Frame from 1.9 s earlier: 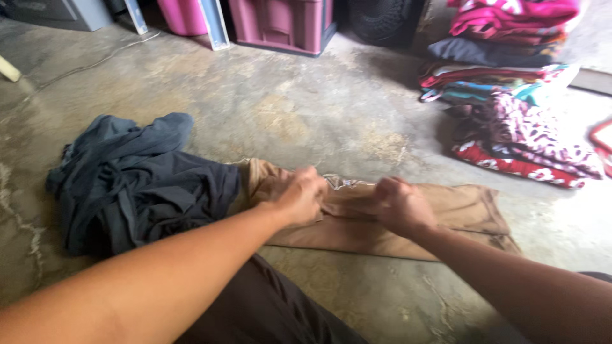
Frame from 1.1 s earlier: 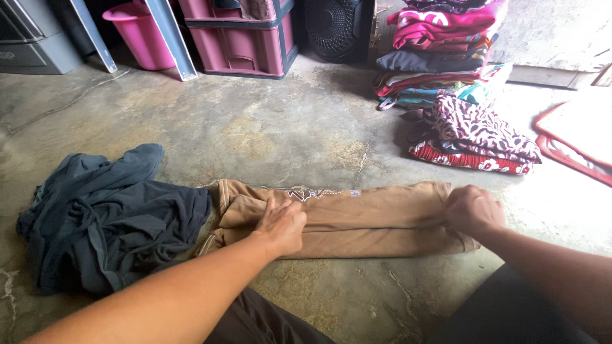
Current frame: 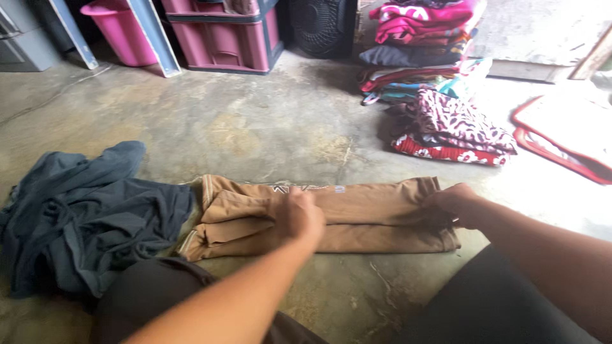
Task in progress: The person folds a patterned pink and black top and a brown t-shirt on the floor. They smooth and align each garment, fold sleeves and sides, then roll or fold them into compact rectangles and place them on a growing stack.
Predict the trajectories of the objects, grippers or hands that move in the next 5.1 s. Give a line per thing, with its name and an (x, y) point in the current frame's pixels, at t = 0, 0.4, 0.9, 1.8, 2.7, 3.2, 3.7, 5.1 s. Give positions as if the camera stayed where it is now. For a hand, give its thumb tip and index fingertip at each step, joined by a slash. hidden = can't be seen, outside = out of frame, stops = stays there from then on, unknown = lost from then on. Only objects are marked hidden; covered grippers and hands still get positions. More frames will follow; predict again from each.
brown t-shirt: (325, 218) (323, 219) (324, 222) (322, 226) (292, 229) (304, 224) (302, 225) (314, 216)
left hand: (310, 205)/(311, 205) (300, 201)/(298, 201) (262, 157)/(249, 149) (427, 254)/(413, 223) (287, 184)/(304, 190) (282, 209)/(279, 207) (266, 212)/(264, 209) (288, 217)/(277, 198)
right hand: (423, 203)/(432, 205) (422, 208)/(431, 210) (422, 209)/(430, 211) (393, 182)/(394, 173) (291, 203)/(287, 188) (355, 196)/(355, 186) (349, 202)/(350, 197) (357, 234)/(356, 227)

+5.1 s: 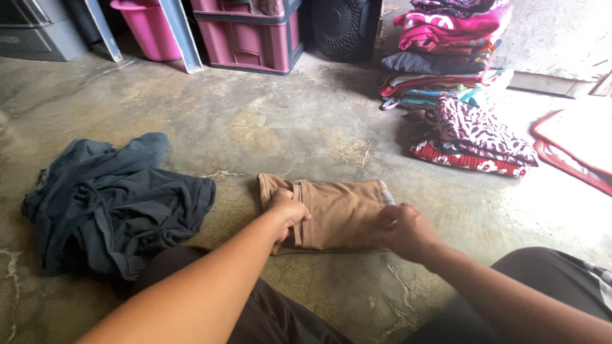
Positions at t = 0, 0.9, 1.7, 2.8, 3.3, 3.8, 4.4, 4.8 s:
brown t-shirt: (333, 215) (324, 217) (315, 225) (326, 221) (332, 214) (301, 196) (326, 166) (350, 193)
left hand: (307, 214)/(296, 196) (287, 210)/(286, 209) (278, 206)/(275, 204) (282, 202)/(275, 188) (305, 157)/(327, 183) (248, 153)/(313, 161) (276, 168)/(320, 181) (302, 193)/(299, 186)
right hand: (375, 234)/(374, 228) (390, 203)/(389, 187) (373, 216)/(372, 209) (381, 216)/(399, 208) (342, 200)/(334, 190) (296, 223)/(300, 184) (374, 121)/(351, 115) (414, 176)/(404, 173)

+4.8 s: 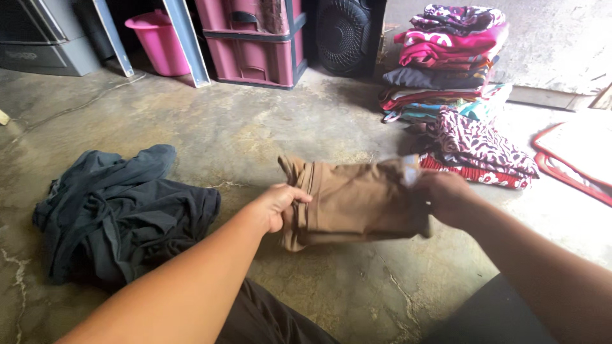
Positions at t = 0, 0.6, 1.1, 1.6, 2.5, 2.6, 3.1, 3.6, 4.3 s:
brown t-shirt: (354, 201) (346, 213) (346, 216) (348, 216) (350, 217) (356, 214) (358, 214) (345, 216) (343, 219)
left hand: (307, 200)/(304, 194) (329, 216)/(308, 214) (323, 210)/(295, 206) (342, 192)/(338, 201) (313, 208)/(310, 199) (330, 218)/(328, 197) (357, 200)/(361, 200) (314, 174)/(333, 196) (315, 209)/(304, 194)
right hand: (416, 184)/(406, 182) (365, 225)/(360, 213) (366, 223)/(364, 213) (364, 191)/(353, 203) (397, 187)/(395, 196) (407, 180)/(406, 192) (381, 184)/(376, 189) (335, 196)/(332, 186) (388, 213)/(396, 215)

